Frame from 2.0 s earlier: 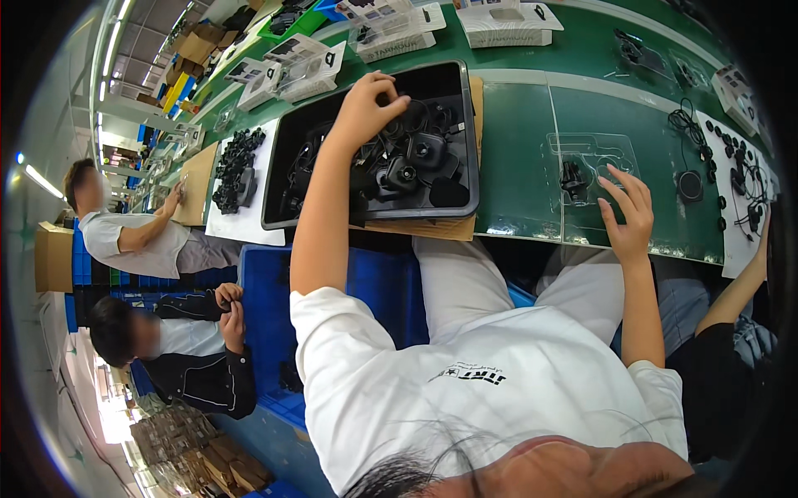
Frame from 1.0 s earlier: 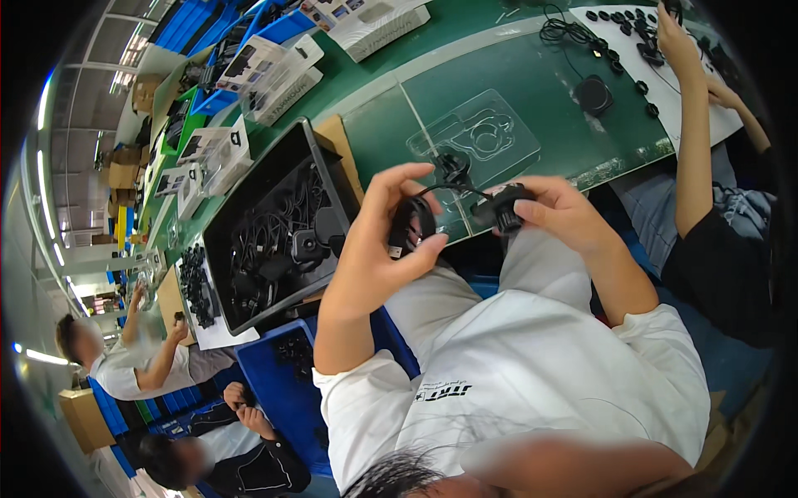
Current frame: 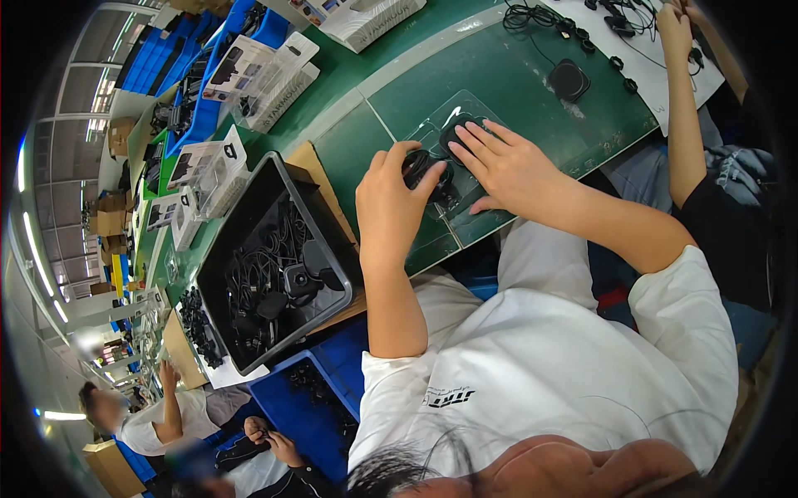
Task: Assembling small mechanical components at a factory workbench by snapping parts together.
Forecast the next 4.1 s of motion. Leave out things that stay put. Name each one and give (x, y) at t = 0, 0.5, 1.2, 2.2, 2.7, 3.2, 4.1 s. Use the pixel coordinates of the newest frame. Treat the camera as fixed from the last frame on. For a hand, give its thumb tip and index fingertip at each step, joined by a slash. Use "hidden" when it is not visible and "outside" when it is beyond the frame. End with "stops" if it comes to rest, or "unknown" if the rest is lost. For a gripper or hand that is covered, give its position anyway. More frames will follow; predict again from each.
black charger with coiled cable: (443, 149) (446, 152) (439, 170) (435, 170) (441, 170) (441, 166) (442, 162)
left hand: (426, 169)/(414, 151) (424, 148)/(411, 131) (436, 172)/(415, 138) (420, 173)/(406, 157) (406, 170)/(401, 157) (406, 168)/(402, 153) (410, 163)/(405, 146)
right hand: (474, 197)/(457, 143) (474, 213)/(460, 157) (440, 155)/(435, 144) (428, 157)/(438, 152) (429, 154)/(432, 149) (426, 157)/(431, 151) (422, 148)/(416, 141)

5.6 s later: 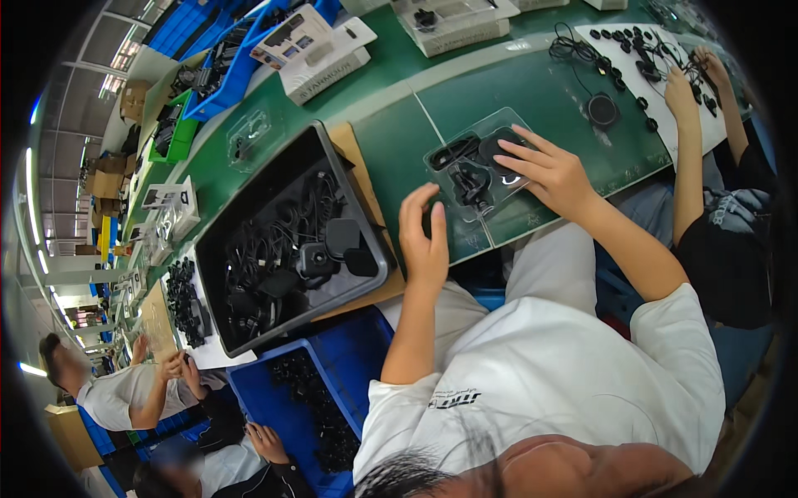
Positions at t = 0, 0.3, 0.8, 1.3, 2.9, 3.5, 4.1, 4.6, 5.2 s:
clear plastic tray with black mount: (480, 164) (387, 64) (346, 33) outside stops
black charger with coiled cable: (480, 149) (382, 53) (345, 27) outside stops
clear plastic tray with black mount: (177, 219) (177, 219) (177, 219) (177, 219) (177, 219) (177, 219) (177, 219) (177, 219) (241, 136)
left hand: (437, 207)/(436, 190) (429, 213)/(432, 201) (452, 221)/(456, 210) (427, 231)/(436, 249) (404, 242)/(407, 271) (404, 222)/(403, 249) (395, 239)/(395, 263) (410, 241)/(407, 264) (418, 245)/(416, 267)
right hand: (521, 179)/(501, 157) (446, 71)/(425, 48) (390, 36)/(368, 23) (404, 117)/(384, 109) (374, 137)/(379, 138) (374, 125)/(388, 125) (359, 137)/(380, 136) (280, 119)/(272, 98) (276, 114)/(268, 107)

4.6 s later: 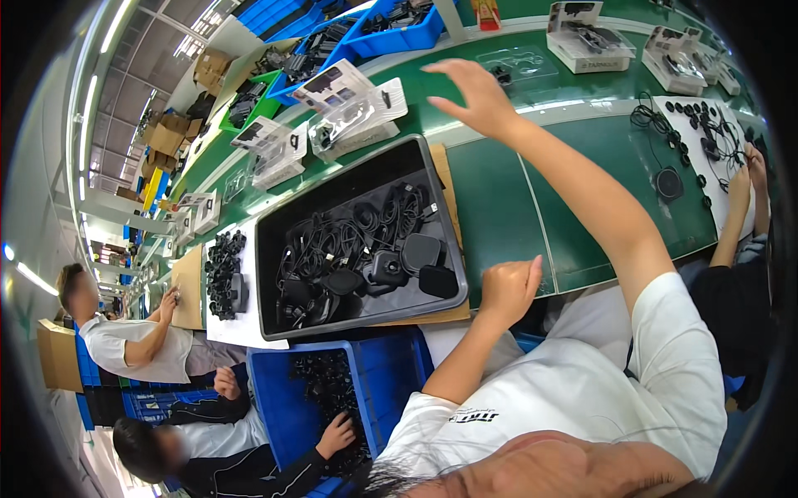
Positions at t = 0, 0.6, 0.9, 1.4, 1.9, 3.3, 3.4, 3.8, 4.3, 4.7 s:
clear plastic tray with black mount: (350, 127) (384, 103) (548, 128) (539, 207) stops
black charger with coiled cable: hidden hidden hidden (386, 188) (382, 199) (501, 444) (476, 464) (479, 444) (493, 389) (583, 320)
left hand: (537, 260)/(526, 283) (545, 266)/(534, 288) (543, 346)/(531, 349) (382, 195)/(376, 185) (379, 209)/(371, 200) (499, 439)/(490, 394) (479, 456)/(455, 424) (476, 440)/(456, 409) (500, 384)/(486, 344) (588, 325)/(564, 275)
right hand: (434, 101)/(429, 78) (414, 98)/(407, 89) (572, 155)/(562, 134) (589, 246)/(590, 216) (581, 228)/(583, 207) (521, 450)/(514, 424) (491, 474)/(479, 455) (476, 454)/(457, 446) (500, 393)/(479, 381) (600, 321)/(598, 305)

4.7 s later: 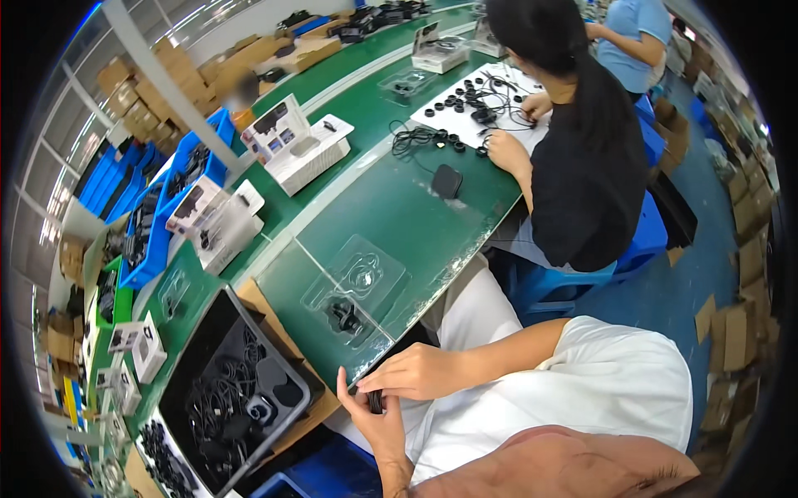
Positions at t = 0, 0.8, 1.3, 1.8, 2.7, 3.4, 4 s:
black charger with coiled cable: (373, 398) (425, 404) (413, 370) (392, 265) (375, 274) (378, 292) (372, 281)
left hand: (392, 394)/(343, 372) (402, 381)/(402, 385) (340, 318)/(357, 335) (339, 264)/(350, 272) (357, 285)/(348, 282) (363, 310)/(354, 308) (349, 291)/(346, 285)
right hand: (386, 393)/(366, 388) (428, 373)/(400, 358) (445, 370)/(410, 371) (423, 252)/(413, 243) (366, 262)/(349, 256) (341, 263)/(350, 256) (335, 240)/(328, 241)

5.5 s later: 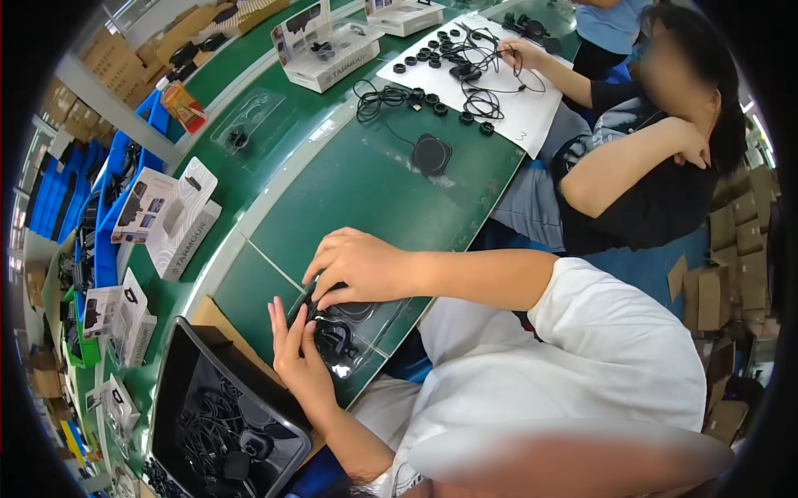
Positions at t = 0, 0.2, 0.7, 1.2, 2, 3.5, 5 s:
black charger with coiled cable: (330, 305) (376, 238) (378, 247) (356, 258) (377, 254) (348, 50) (348, 50)
clear plastic tray with black mount: (128, 326) (128, 326) (128, 326) (128, 326) (128, 326) (197, 188) (337, 257)
left hand: (310, 326)/(306, 308) (333, 299)/(329, 282) (330, 306)/(319, 300) (313, 281)/(306, 276) (338, 283)/(313, 260) (338, 318)/(312, 303) (199, 366)/(196, 350)
right hand: (325, 305)/(325, 296) (348, 280)/(349, 272) (341, 292)/(344, 285) (327, 270)/(322, 262) (392, 295)/(357, 248) (225, 163)/(201, 156) (412, 247)/(395, 236)

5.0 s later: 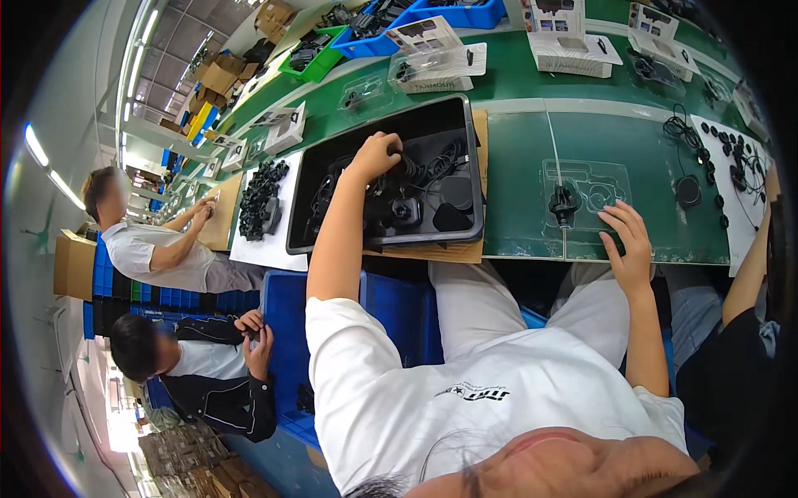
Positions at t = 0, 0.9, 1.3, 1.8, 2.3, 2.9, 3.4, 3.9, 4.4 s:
black charger with coiled cable: (394, 159) (359, 145) (445, 192) (462, 252) (466, 267) (486, 260) (494, 256) (499, 242) (519, 239)
left hand: (389, 158)/(398, 149) (341, 136)/(360, 117) (404, 183)/(421, 150) (431, 244)/(453, 218) (447, 260)/(464, 241) (461, 250)/(475, 236) (472, 253)/(484, 235) (474, 236)/(479, 210) (480, 248)/(482, 212)
right hand: (604, 237)/(602, 217) (489, 247)/(477, 214) (510, 229)/(511, 190) (502, 276)/(489, 268) (505, 276)/(500, 259) (502, 260)/(509, 248) (502, 268)/(506, 255) (519, 278)/(526, 242) (548, 271)/(558, 233)

